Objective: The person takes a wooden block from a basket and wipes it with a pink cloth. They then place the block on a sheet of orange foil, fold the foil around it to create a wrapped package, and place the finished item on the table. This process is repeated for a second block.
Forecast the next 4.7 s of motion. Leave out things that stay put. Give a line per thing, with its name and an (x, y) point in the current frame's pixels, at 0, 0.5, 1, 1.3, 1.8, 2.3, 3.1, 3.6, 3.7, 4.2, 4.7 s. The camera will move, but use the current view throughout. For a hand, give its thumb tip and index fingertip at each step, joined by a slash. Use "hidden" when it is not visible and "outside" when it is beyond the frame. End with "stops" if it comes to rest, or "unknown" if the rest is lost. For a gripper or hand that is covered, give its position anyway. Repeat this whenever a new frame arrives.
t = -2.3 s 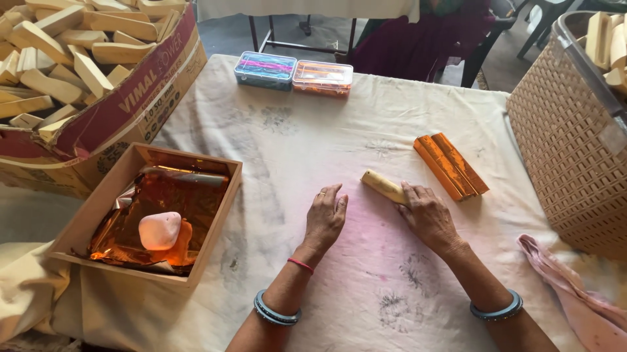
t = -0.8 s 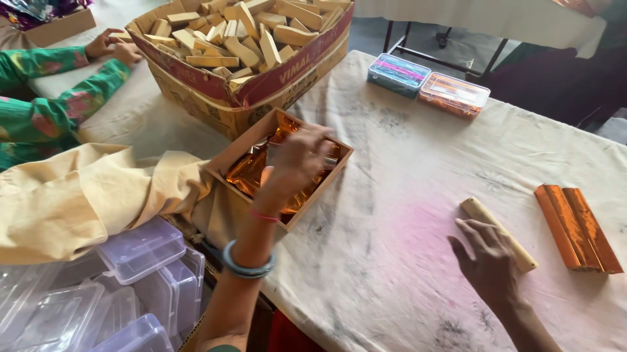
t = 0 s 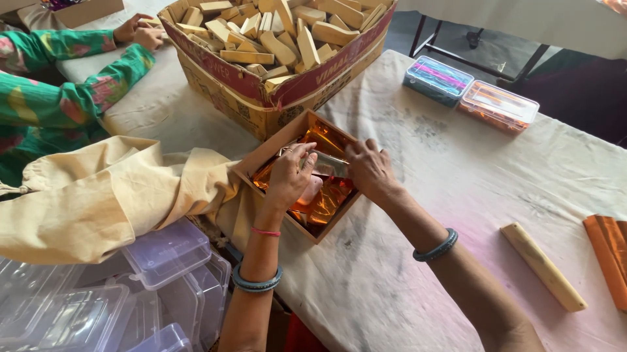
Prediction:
orange and silver foil sheet: hidden (309, 162) (309, 162) (309, 162) (309, 162) (309, 162) (306, 175) (315, 168) (320, 181) (333, 181) (336, 154)
pale pink stone: (310, 189) (310, 189) (309, 189) (305, 193) (329, 187) (336, 168) (336, 168) (336, 168) (336, 168) (333, 151) (310, 186)
left hand: (315, 154)/(314, 144) (303, 157)/(302, 150) (295, 153)/(301, 149) (301, 153)/(295, 144) (305, 154)/(297, 147) (300, 155)/(296, 145) (287, 156)/(299, 169) (286, 141)/(288, 142) (316, 147)/(313, 145) (340, 162)/(327, 147) (318, 190)/(304, 175)
right hand: (349, 170)/(348, 158) (340, 179)/(333, 163) (321, 203)/(313, 168) (305, 211)/(301, 177) (332, 199)/(319, 173) (324, 212)/(325, 209) (332, 179)/(331, 174) (333, 189)/(333, 183) (331, 196)/(331, 191) (334, 195)/(336, 189) (343, 160)/(346, 163)

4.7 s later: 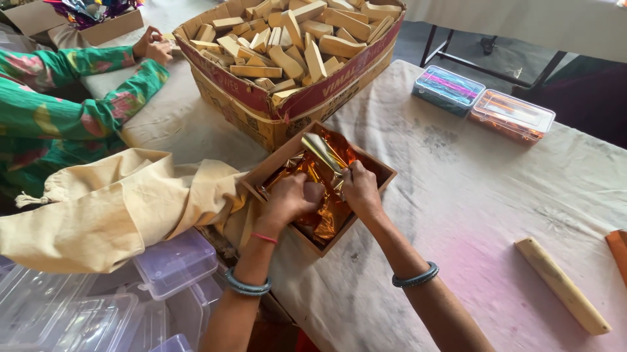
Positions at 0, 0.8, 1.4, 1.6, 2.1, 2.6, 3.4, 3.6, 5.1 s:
orange and silver foil sheet: (326, 166) (452, 228) (512, 286) (513, 282) (515, 290) (511, 271) (520, 304) (526, 314) (538, 292)
left hand: (319, 197)/(307, 183) (356, 180)/(349, 164) (440, 259)/(438, 229) (437, 256)/(436, 227) (428, 255)/(436, 225) (439, 261)/(443, 236) (430, 248)/(438, 221) (434, 252)/(442, 223) (466, 251)/(464, 251)
right hand: (345, 168)/(347, 171) (481, 224)/(472, 228) (511, 266)/(501, 267) (513, 268)/(511, 258) (527, 272)/(534, 264) (527, 275)/(522, 271) (511, 291)/(525, 266) (515, 290)/(526, 266) (503, 303)/(533, 269)

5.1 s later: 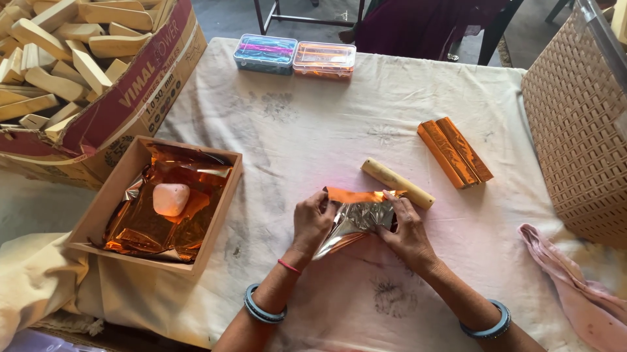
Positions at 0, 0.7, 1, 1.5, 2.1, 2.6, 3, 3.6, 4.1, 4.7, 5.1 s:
wooden block: (398, 183) (398, 183) (398, 183) (391, 179) (410, 176) (362, 203) (374, 175) (348, 209) (355, 186) stops
orange and silver foil sheet: (357, 217) (351, 216) (354, 219) (351, 217) (357, 214) (352, 228) (349, 223) (350, 241) (352, 229) stops
left hand: (335, 198)/(334, 199) (373, 238)/(369, 199) (375, 245)/(371, 205) (362, 248)/(367, 206) (361, 238)/(372, 202) (365, 245)/(368, 206) (367, 247)/(369, 204) (375, 258)/(368, 222) (374, 252)/(363, 205) stops
right hand: (375, 227)/(384, 189) (377, 226)/(393, 182) (411, 196)/(415, 179) (401, 194)/(399, 173) (411, 191)/(418, 174) (374, 218)/(370, 195) (383, 189)/(387, 172) (358, 226)/(354, 203) (365, 198)/(363, 177) (363, 195)/(366, 176) (361, 193)/(366, 177)

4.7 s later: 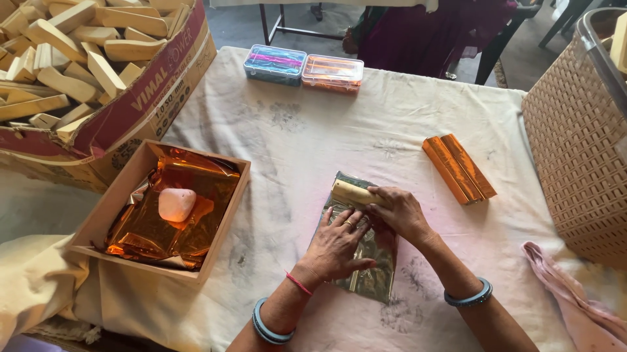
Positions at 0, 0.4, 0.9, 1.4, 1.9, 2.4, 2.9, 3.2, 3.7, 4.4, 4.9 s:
wooden block: (363, 196) (363, 195) (363, 195) (359, 195) (360, 203) (362, 205) (368, 209) (368, 209) (361, 211) hidden hidden
left hand: (375, 264)/(368, 217) (376, 264)/(368, 219) (375, 265)/(368, 221) (352, 212)/(350, 200) (365, 247)/(365, 226) (354, 208)/(361, 193) (350, 209)/(360, 195) (347, 210)/(360, 194) (347, 210)/(353, 190) (340, 201)/(354, 170) (331, 194)/(330, 193)
right hand: (368, 207)/(371, 188) (366, 204)/(370, 189) (367, 205)/(370, 189) (364, 207)/(365, 188) (366, 215)/(364, 194) (368, 211)/(364, 198) (374, 198)/(381, 186) (374, 197)/(379, 192) (374, 210)/(374, 206) (373, 223)/(369, 210) (374, 221)/(370, 209)

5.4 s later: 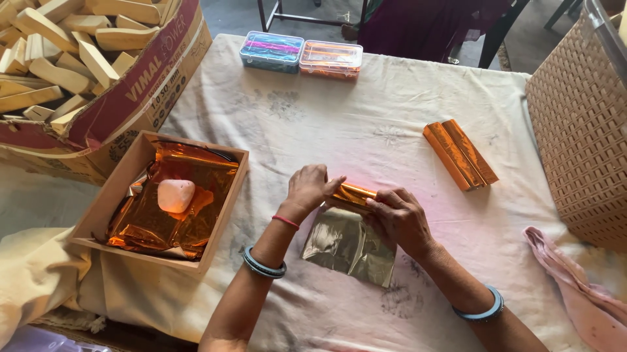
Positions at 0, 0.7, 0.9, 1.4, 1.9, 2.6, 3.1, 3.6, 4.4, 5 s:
left hand: (343, 179)/(325, 180) (332, 173)/(326, 177) (328, 169)/(321, 176) (331, 177)/(328, 178) (335, 173)/(325, 178) (322, 172)/(321, 171) (316, 179)/(331, 175) (329, 185)/(334, 181) (314, 191)/(317, 182) (339, 206)/(342, 189)
right hand: (369, 213)/(368, 200) (372, 217)/(369, 201) (373, 215)/(370, 201) (373, 214)/(369, 201) (373, 219)/(369, 204) (374, 219)/(368, 202) (376, 219)/(368, 203) (371, 221)/(369, 206) (374, 221)/(368, 207) (410, 185)/(410, 180)

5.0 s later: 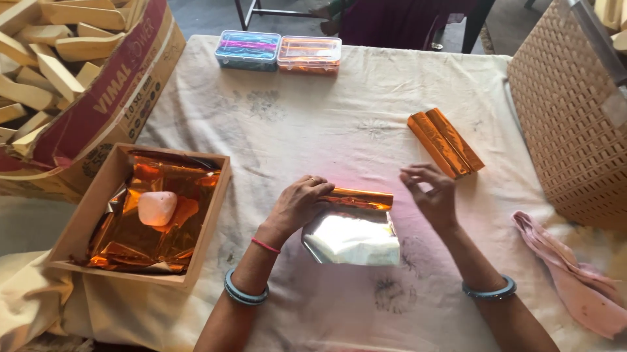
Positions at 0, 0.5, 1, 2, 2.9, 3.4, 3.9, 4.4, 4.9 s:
orange and silver foil sheet: (353, 225) (350, 230) (353, 226) (354, 227) (354, 228) (355, 229) (358, 229) (353, 218) (359, 189)
left hand: (329, 205)/(332, 188) (332, 207)/(333, 186) (331, 205)/(326, 186) (337, 207)/(336, 187) (340, 212)/(339, 198) (339, 215)/(336, 196) (339, 219)/(336, 206) (386, 298)/(377, 277) (384, 291)/(374, 279)
right hand: (400, 180)/(400, 174) (379, 211)/(377, 191) (379, 206)/(380, 186) (380, 208)/(377, 190) (376, 212)/(377, 199) (374, 218)/(371, 202) (377, 223)/(370, 200) (375, 216)/(370, 197) (381, 198)/(375, 181)

